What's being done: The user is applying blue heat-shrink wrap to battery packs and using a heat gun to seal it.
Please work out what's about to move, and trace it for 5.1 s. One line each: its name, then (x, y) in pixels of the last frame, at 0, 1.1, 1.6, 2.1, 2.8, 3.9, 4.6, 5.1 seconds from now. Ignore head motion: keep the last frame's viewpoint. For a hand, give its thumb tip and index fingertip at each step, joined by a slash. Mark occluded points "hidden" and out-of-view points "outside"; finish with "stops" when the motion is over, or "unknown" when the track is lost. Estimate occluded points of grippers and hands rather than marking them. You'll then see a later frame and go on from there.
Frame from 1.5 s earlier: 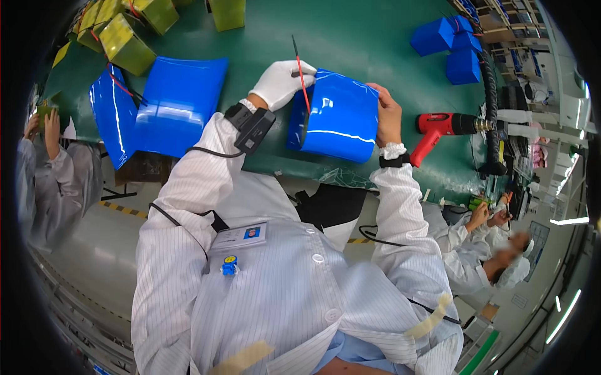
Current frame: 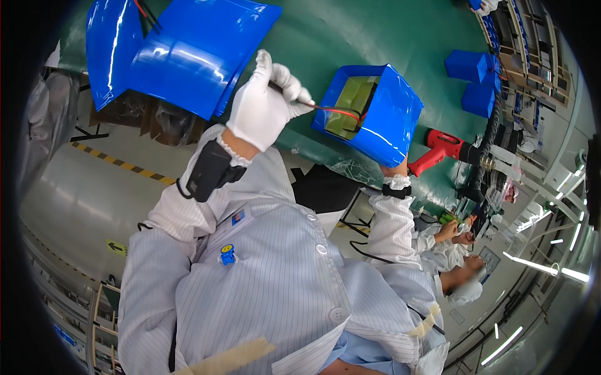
battery pack in blue shrink wrap: (369, 112) (369, 112) (362, 103) (342, 97) (336, 85) (331, 75) (339, 95) (365, 104)
left hand: (267, 51)/(283, 77) (324, 110)/(338, 85) (306, 109)/(329, 97) (303, 130)/(311, 113) (301, 120)/(304, 108) (287, 109)/(285, 87) (316, 54)/(326, 69) (321, 102)/(334, 86)
right hand: (395, 135)/(390, 125) (359, 150)/(360, 138) (349, 150)/(349, 130) (330, 138)/(334, 124) (324, 134)/(338, 115) (343, 120)/(349, 94) (345, 127)/(354, 105) (426, 93)/(429, 84)

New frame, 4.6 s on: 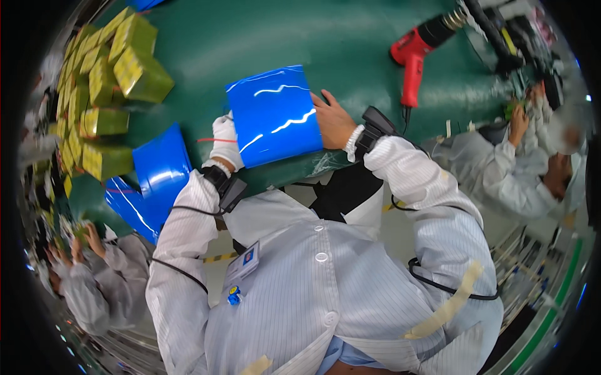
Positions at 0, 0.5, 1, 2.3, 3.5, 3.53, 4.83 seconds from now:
battery pack in blue shrink wrap: (274, 115) (294, 102) (286, 108) (292, 108) (259, 110) (259, 110) (273, 93)
red heat gun: (414, 46) (414, 46) (414, 46) (414, 46) (422, 37) (431, 42) (500, 246)
left hand: (229, 111)/(249, 110) (267, 134)/(264, 114) (274, 165)/(275, 152) (267, 126)/(261, 105) (253, 165)/(248, 158) (253, 164)/(249, 158) (275, 137)/(262, 124)
right hand: (304, 130)/(294, 108) (285, 55)/(291, 39) (281, 65)/(288, 67) (272, 77)/(275, 71) (395, 75)/(402, 67) (402, 80)/(408, 71) (459, 300)/(474, 246)

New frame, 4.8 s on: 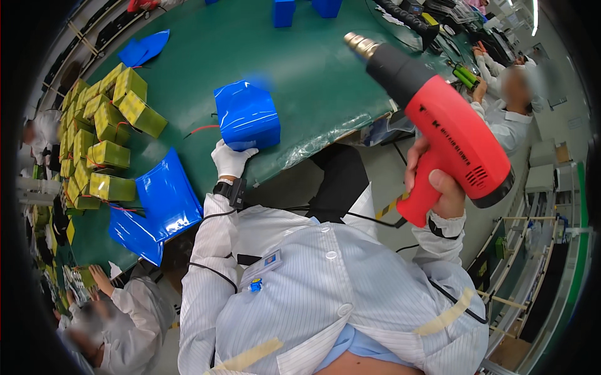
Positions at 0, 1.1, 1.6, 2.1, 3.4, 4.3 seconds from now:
red heat gun: (443, 122) (425, 99) (393, 57) (385, 53) (433, 95) (412, 121)
left hand: (255, 150)/(243, 142) (246, 141)/(240, 115) (248, 137)/(245, 119) (247, 137)/(244, 120) (237, 114)/(229, 95) (235, 116)/(229, 88)
right hand: (435, 173)/(422, 134) (419, 153)/(407, 128) (374, 103)/(365, 89) (377, 92)/(370, 80) (422, 154)/(408, 126) (413, 177)/(411, 157)

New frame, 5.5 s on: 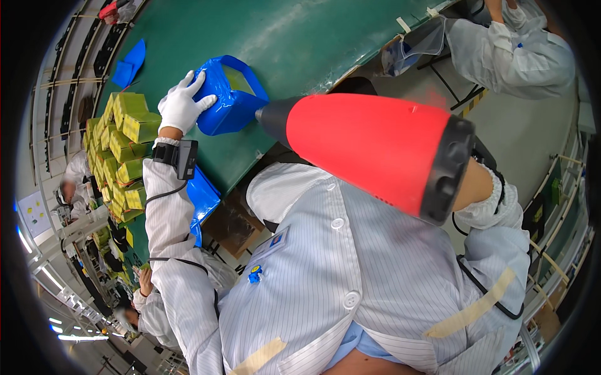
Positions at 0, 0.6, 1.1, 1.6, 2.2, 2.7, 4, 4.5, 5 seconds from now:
red heat gun: (362, 145) (364, 145) (365, 133) (371, 99) (366, 86) (349, 58) (364, 43) (406, 87) (405, 91)
left hand: (214, 98)/(203, 73) (212, 99)/(201, 75) (210, 99)/(200, 74) (211, 100)/(200, 74) (210, 100)/(200, 74) (213, 101)/(201, 76) (212, 102)/(200, 76) (189, 107)/(208, 73) (191, 112)/(220, 73)
right hand: (390, 196)/(376, 157) (386, 197)/(385, 159) (378, 181)/(376, 156) (386, 140)/(373, 127) (382, 122)/(368, 114) (364, 91)/(349, 84) (384, 80)/(361, 70) (419, 128)/(402, 110) (417, 132)/(400, 110)

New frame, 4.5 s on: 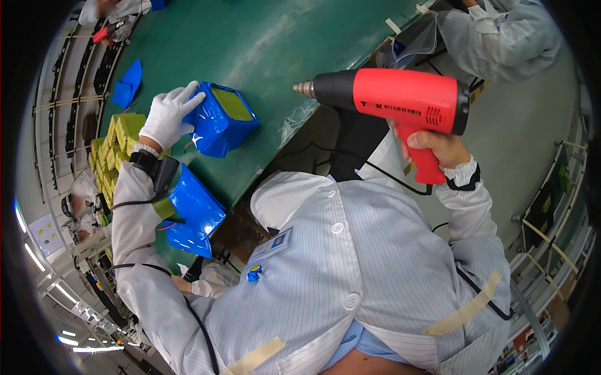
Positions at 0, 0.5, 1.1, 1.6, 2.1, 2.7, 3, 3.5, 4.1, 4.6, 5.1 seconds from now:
battery pack in blue shrink wrap: (221, 118) (223, 121) (217, 105) (220, 104) (219, 105) stops
red heat gun: (397, 97) (396, 101) (392, 73) (263, 56) (182, 61) (202, 78) (222, 92) (270, 94) (306, 111) (324, 130) (328, 141)
left hand: (187, 128)/(202, 94) (190, 134)/(213, 94) (196, 109)/(196, 127) (199, 111)/(203, 125) (208, 124)/(194, 101) (209, 130)/(194, 102) (208, 131)/(192, 102) (207, 132)/(190, 103) stops
right hand: (412, 140)/(395, 120) (410, 145)/(393, 121) (414, 136)/(390, 100) (302, 140)/(309, 105) (220, 123)/(240, 90) (248, 154)/(258, 114) (273, 177)/(275, 128) (315, 182)/(313, 137) (349, 191)/(338, 152) (354, 189)/(342, 156) (357, 185)/(348, 162)

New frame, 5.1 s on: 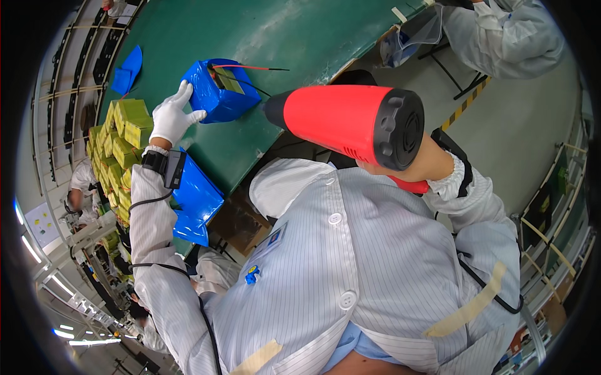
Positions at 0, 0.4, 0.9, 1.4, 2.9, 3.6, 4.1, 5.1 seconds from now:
red heat gun: (333, 119) (338, 118) (336, 120) (345, 119) (307, 12) (365, 64) (372, 96) (344, 55)
left hand: (203, 114)/(190, 84) (203, 115)/(189, 86) (202, 115)/(189, 85) (224, 83)/(213, 52) (191, 79)/(194, 78) (192, 84)/(204, 67) (211, 81)/(214, 71) (194, 95)/(201, 104)
right hand: (363, 165)/(354, 141) (359, 163)/(351, 144) (357, 163)/(354, 143) (365, 163)/(365, 147) (332, 46)/(321, 44) (389, 107)/(384, 93) (398, 136)/(392, 112) (392, 135)/(370, 86)

